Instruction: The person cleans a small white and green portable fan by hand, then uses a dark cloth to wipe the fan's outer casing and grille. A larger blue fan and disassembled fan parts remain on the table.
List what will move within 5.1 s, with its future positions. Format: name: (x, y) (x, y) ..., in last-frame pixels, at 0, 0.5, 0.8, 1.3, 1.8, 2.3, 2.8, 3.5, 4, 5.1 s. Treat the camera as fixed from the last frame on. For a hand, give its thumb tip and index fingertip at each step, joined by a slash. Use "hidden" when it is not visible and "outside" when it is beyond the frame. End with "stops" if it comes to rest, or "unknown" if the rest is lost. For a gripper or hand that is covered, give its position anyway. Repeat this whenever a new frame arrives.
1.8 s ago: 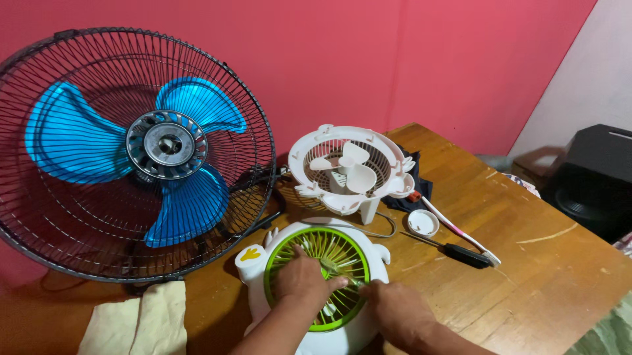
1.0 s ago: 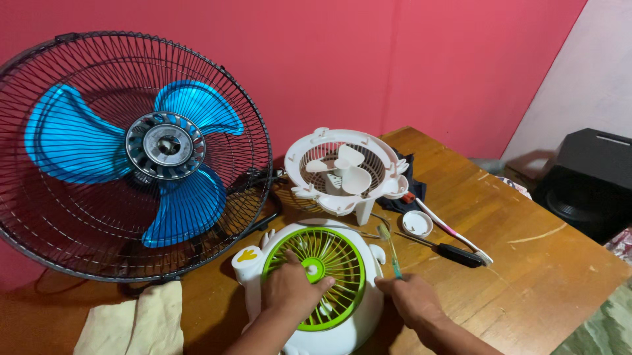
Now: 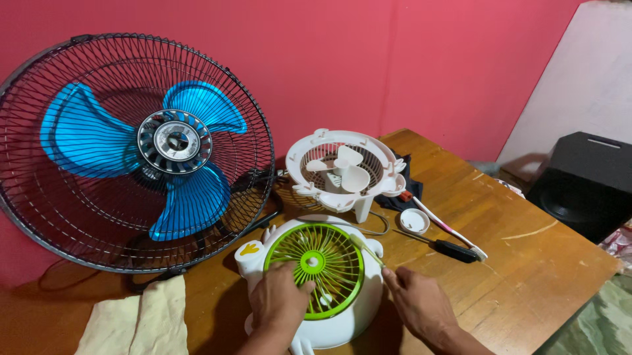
white and green fan casing: (312, 275) (316, 275) (319, 275) (317, 281) (278, 251) (276, 242) (282, 241) stops
green toothbrush: (380, 262) (398, 262) (402, 267) (398, 260) (347, 214) (387, 275) stops
red-handled screwdriver: (405, 196) (405, 196) (405, 196) (405, 196) (405, 196) (405, 196) (406, 212) (408, 232) (397, 248) (396, 246)
left hand: (311, 286)/(292, 265) (270, 278)/(266, 287) (268, 278)/(268, 274) (274, 273)/(268, 251) (245, 237)/(254, 206) (247, 229)/(254, 207) (260, 234)/(268, 208) (261, 230)/(267, 218) (258, 233)/(262, 222) (254, 234)/(257, 224)
right hand: (386, 272)/(399, 294) (382, 279)/(388, 294) (390, 280)/(389, 293) (407, 265)/(396, 289) (360, 225)/(353, 247) (394, 287)/(402, 275) (404, 196)/(412, 188) (422, 248)/(419, 258) (405, 276)/(412, 274) (406, 200)/(395, 173)

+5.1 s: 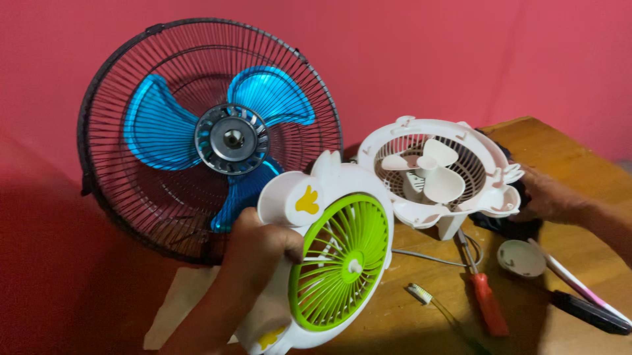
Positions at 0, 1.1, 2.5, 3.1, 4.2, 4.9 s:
white and green fan casing: (330, 258) (316, 262) (325, 264) (316, 264) (303, 275) (305, 267)
dark cloth: (515, 202) (530, 190) (488, 170) (397, 181) (389, 198) (351, 166)
left hand: (295, 246)/(303, 233) (285, 250)/(295, 233) (301, 253)/(309, 239) (291, 268)/(302, 244) (278, 275)/(284, 254) (274, 268)/(280, 252)
right hand: (508, 214)/(497, 176) (531, 175)/(539, 188) (503, 137)/(496, 146) (390, 154)/(393, 156) (388, 168)/(385, 175) (365, 157)/(368, 160)

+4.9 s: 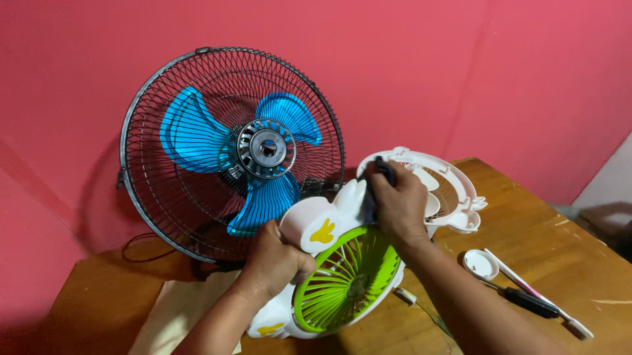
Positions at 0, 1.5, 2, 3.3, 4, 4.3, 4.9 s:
white and green fan casing: (338, 268) (355, 256) (357, 246) (342, 254) stops
dark cloth: (378, 184) (372, 162) (393, 152) (401, 202) (411, 205) (419, 217) (416, 229)
left hand: (309, 269)/(314, 255) (373, 223)/(358, 184) (365, 225)/(340, 167) (340, 232)/(334, 204) (333, 237)/(331, 207) (335, 246)/(333, 218) (323, 242)/(326, 213)
right hand: (380, 180)/(379, 183) (371, 144)/(383, 149) (379, 148)/(395, 150) (406, 194)/(400, 176) (418, 191)/(405, 184) (410, 193)/(401, 198) (418, 204)/(404, 196)

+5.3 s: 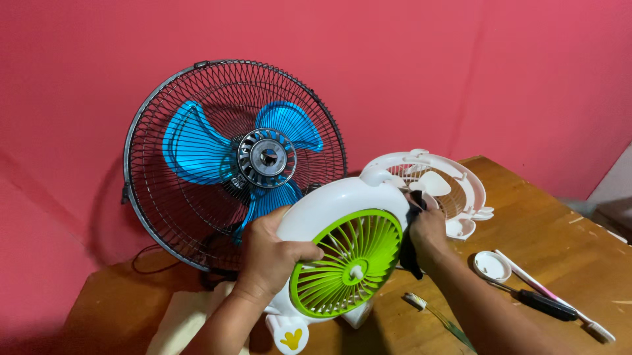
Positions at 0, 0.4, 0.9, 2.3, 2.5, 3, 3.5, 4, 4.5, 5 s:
white and green fan casing: (342, 254) (357, 233) (363, 243) (352, 248) (359, 246) (345, 252) (340, 253) (347, 240) (345, 241) (349, 245)
dark cloth: (412, 229) (419, 168) (392, 129) (402, 167) (424, 163) (421, 171) (400, 241) (405, 184) (417, 215) (429, 198)
left hand: (317, 249)/(318, 221) (342, 233)/(332, 206) (356, 220)/(344, 204) (347, 235)/(346, 213) (347, 240)/(352, 212) (328, 252)/(341, 210) (345, 228)/(337, 175) (349, 223)/(351, 182) (347, 221)/(343, 182) (349, 226)/(348, 189)
right hand: (411, 200)/(400, 189) (411, 147)/(405, 144) (401, 85)/(391, 106) (390, 163)/(404, 160) (408, 165)/(416, 163) (412, 181)/(428, 167) (399, 236)/(407, 223) (394, 178)/(405, 169) (410, 205)/(414, 198) (423, 188)/(418, 187)

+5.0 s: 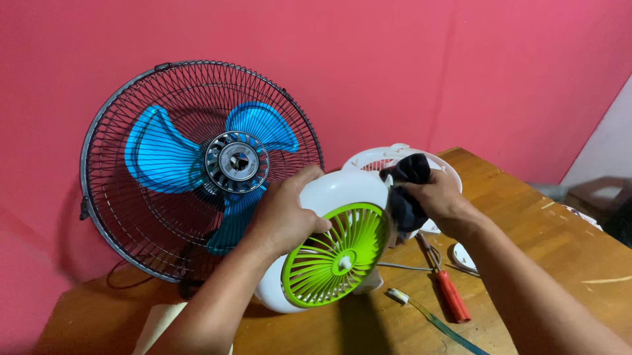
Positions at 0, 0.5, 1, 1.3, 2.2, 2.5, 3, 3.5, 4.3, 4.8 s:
dark cloth: (407, 193) (399, 202) (407, 232) (406, 198) (380, 172) (354, 163) (362, 163) (399, 172) (345, 163) (390, 143)
left hand: (329, 226)/(326, 189) (331, 227)/(327, 191) (332, 223)/(327, 187) (333, 225)/(330, 184) (338, 229)/(340, 187) (341, 230)/(336, 195) (337, 228)/(338, 184) (338, 228)/(341, 185) (337, 226)/(331, 198) (342, 230)/(339, 178)
right hand: (400, 183)/(396, 182) (402, 190)/(403, 180) (400, 217)/(401, 216) (402, 180)/(404, 177) (368, 154)/(375, 157) (333, 142)/(340, 155) (339, 146)/(348, 157) (377, 148)/(385, 160) (333, 158)/(342, 162) (406, 100)/(393, 118)

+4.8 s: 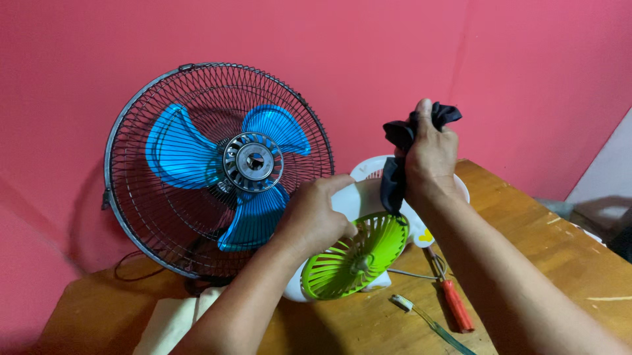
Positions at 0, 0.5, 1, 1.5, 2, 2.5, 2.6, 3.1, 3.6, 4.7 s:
white and green fan casing: (349, 244) (348, 242) (355, 238) (355, 239) (351, 237) (351, 237) (347, 246) (345, 246) (355, 231) (332, 257)
dark cloth: (405, 146) (383, 172) (407, 176) (410, 183) (399, 181) (396, 177) (354, 172) (350, 174) (423, 192) (403, 220)
left hand: (354, 230)/(354, 178) (354, 227)/(352, 176) (357, 225)/(357, 178) (356, 224)/(356, 179) (357, 222)/(357, 191) (354, 221)/(356, 196) (351, 213)/(351, 202) (343, 221)/(338, 205) (329, 244)/(328, 214) (356, 215)/(354, 202)
right hand: (424, 104)/(409, 122) (373, 138)/(373, 159) (384, 152)/(393, 161) (393, 146)/(395, 164) (385, 145)/(390, 157) (386, 158)/(384, 162) (357, 168)/(361, 166) (343, 168)/(352, 170) (410, 168)/(408, 179) (381, 178)/(382, 182)

